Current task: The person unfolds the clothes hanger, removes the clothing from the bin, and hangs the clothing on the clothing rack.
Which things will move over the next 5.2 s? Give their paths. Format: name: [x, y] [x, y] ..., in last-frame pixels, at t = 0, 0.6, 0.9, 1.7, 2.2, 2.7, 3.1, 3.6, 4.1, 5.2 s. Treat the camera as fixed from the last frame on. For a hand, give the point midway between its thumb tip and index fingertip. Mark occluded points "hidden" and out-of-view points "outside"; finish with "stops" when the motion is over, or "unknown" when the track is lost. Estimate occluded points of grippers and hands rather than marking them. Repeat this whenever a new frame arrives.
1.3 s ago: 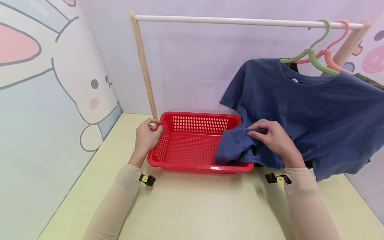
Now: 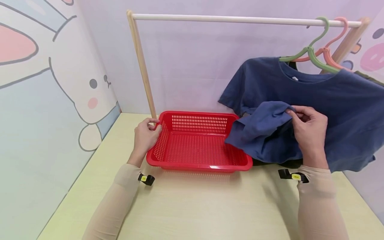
right hand: [291, 108] [289, 108] [287, 107] [264, 114] [253, 124] [246, 135] [245, 137] [247, 140] [248, 141] [276, 117]

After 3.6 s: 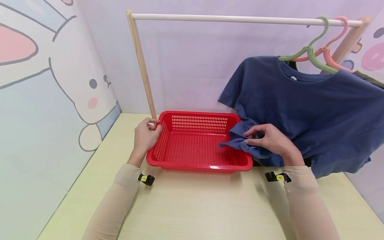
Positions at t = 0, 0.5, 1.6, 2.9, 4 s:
right hand: [247, 140] [248, 141] [276, 117] [266, 126] [265, 121]

